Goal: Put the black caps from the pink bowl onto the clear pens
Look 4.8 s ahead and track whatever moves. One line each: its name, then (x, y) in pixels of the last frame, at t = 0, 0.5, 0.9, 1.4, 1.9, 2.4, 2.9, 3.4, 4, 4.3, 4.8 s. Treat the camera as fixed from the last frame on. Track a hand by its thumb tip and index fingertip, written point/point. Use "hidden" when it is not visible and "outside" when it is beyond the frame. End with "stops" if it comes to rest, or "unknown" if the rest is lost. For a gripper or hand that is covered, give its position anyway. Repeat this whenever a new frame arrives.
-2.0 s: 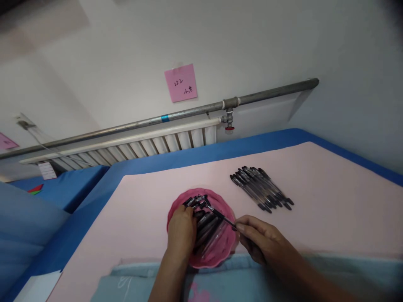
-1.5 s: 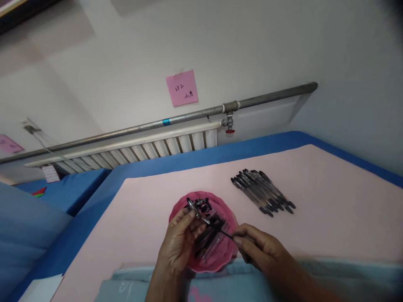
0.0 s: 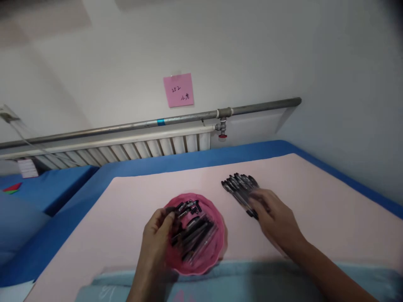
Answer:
clear pen barrel: hidden hidden hidden (223, 230) (227, 228) (228, 232) (216, 256) (214, 253) (214, 255) (214, 254) (220, 249)
thin black ink refill: hidden hidden hidden hidden hidden (182, 208) (187, 216) (187, 216) (188, 217) (186, 216) (209, 224)
left hand: (176, 211)/(177, 211) (185, 233)/(189, 232) (186, 235)/(188, 234) (219, 246)/(224, 246) (189, 231)/(191, 231) (186, 216)/(187, 219) (191, 220)/(190, 214) (192, 219)/(190, 216) (194, 220)/(192, 218) (192, 220)/(191, 218) (205, 230)/(206, 224)
right hand: (252, 199)/(247, 196) (223, 232)/(217, 230) (222, 232)/(216, 229) (220, 235)/(217, 237) (222, 227)/(227, 239) (223, 237)/(221, 245) (213, 266)/(213, 277) (212, 268)/(215, 280) (213, 269)/(221, 282) (214, 268)/(224, 281) (216, 257)/(224, 267)

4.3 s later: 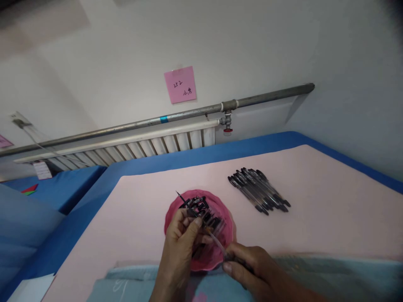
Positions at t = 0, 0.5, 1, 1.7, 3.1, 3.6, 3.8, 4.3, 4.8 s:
clear pen barrel: (224, 251) (230, 245) (248, 221) (246, 223) (255, 221) (256, 221) (254, 222) stops
thin black ink refill: (193, 213) (217, 221) hidden hidden hidden hidden hidden hidden hidden
left hand: (200, 216)/(199, 215) (214, 227)/(214, 221) (195, 225)/(196, 225) (179, 225)/(186, 225) (221, 232)/(218, 231) (225, 236)/(221, 234) (226, 238)/(221, 234) (223, 229)/(220, 246) (221, 227)/(225, 248)
right hand: (224, 265)/(236, 278) (227, 253)/(235, 264) (239, 221)/(237, 223) (236, 223)/(236, 224) (244, 220)/(241, 220) (244, 223)/(240, 221) (242, 221)/(241, 222) (243, 220)/(242, 220) (243, 217)/(242, 221)

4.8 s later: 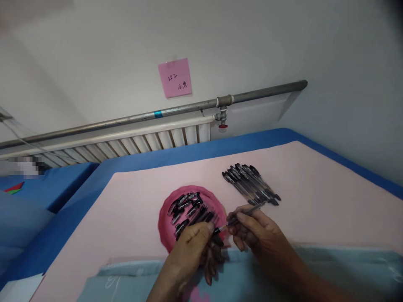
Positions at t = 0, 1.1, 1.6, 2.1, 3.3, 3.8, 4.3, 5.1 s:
clear pen barrel: (242, 216) (240, 216) (242, 222) (240, 223) (238, 225) (238, 224) (238, 223) (232, 274)
small black end cap: (216, 232) (220, 236) (242, 248) (240, 250) (237, 253) (237, 253) (237, 251) outside
left hand: (214, 221)/(218, 241) (209, 223)/(210, 232) (173, 209)/(175, 209) (177, 219)/(183, 222) (166, 206)/(172, 204) (190, 203)/(195, 198) (193, 201)/(196, 198) (201, 226)/(193, 224)
right hand: (235, 211)/(235, 215) (235, 209)/(235, 217) (236, 204)/(238, 221) (233, 206)/(238, 222) (231, 210)/(238, 225) (231, 210)/(238, 226) (231, 210)/(236, 225) (217, 263)/(229, 271)

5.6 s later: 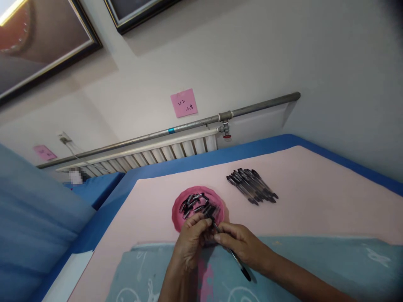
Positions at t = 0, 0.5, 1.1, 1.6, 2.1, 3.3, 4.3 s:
clear pen barrel: (231, 251) (232, 248) (235, 216) (233, 219) (220, 232) (222, 233) (226, 237)
small black end cap: (246, 274) (241, 270) (237, 237) (235, 238) hidden hidden (239, 258)
black pen grip sleeve: (212, 222) (217, 220) (234, 197) (231, 200) (215, 222) (213, 221) (216, 219)
silver pen tip: hidden hidden hidden hidden (199, 205) (206, 210) (209, 209)
left hand: (213, 218)/(208, 219) (220, 222)/(218, 223) (189, 199)/(190, 199) (189, 216)/(192, 215) (199, 203)/(200, 202) (207, 209)/(205, 210) (210, 207)/(210, 211)
right hand: (215, 235)/(226, 241) (216, 234)/(223, 240) (228, 202)/(231, 214) (225, 205)/(229, 215) (216, 233)/(225, 240) (214, 232)/(223, 239) (216, 227)/(220, 237)

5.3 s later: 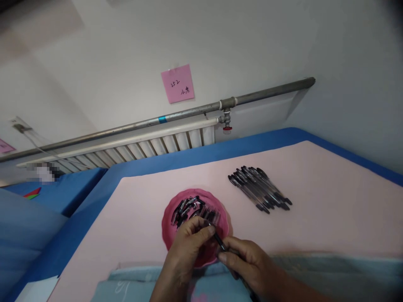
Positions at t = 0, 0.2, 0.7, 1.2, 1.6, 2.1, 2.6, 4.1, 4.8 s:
clear pen barrel: (236, 264) (235, 264) (235, 264) (234, 264) (235, 261) (234, 263) (233, 264) (246, 202) (244, 197)
black pen cap: hidden hidden hidden hidden hidden hidden (191, 211) (230, 190) (231, 187)
left hand: (216, 225)/(211, 229) (214, 223)/(210, 228) (216, 225)/(211, 231) (217, 227)/(212, 231) (181, 212)/(185, 209) (186, 214)/(186, 214) (197, 214)/(196, 211) unknown
right hand: (219, 253)/(229, 263) (220, 254)/(229, 264) (220, 255)/(230, 263) (220, 256)/(232, 265) (220, 248)/(226, 261) (219, 248)/(226, 261) (219, 258)/(231, 268) (252, 211)/(246, 211) (251, 212)/(244, 211)

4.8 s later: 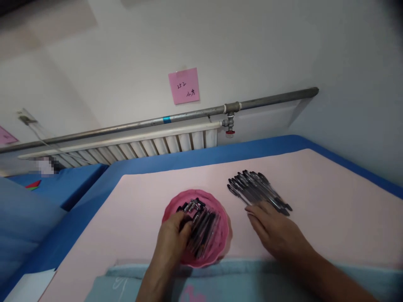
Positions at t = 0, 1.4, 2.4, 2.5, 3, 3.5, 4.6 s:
clear pen barrel: hidden (232, 237) (239, 239) (241, 233) (256, 209) (263, 212) (224, 260)
thin black ink refill: hidden hidden (203, 222) (204, 222) (223, 232) (215, 228) (199, 210)
left hand: (190, 223)/(194, 224) (221, 238)/(224, 240) (200, 232)/(203, 233) (202, 230)/(204, 233) (215, 241)/(218, 246) (214, 235)/(214, 240) (205, 216)/(199, 215)
right hand: (251, 216)/(244, 215) (234, 228)/(237, 239) (237, 222)/(238, 237) (240, 218)/(240, 231) (267, 198)/(265, 203) (266, 201)/(262, 207) (224, 265)/(228, 274)

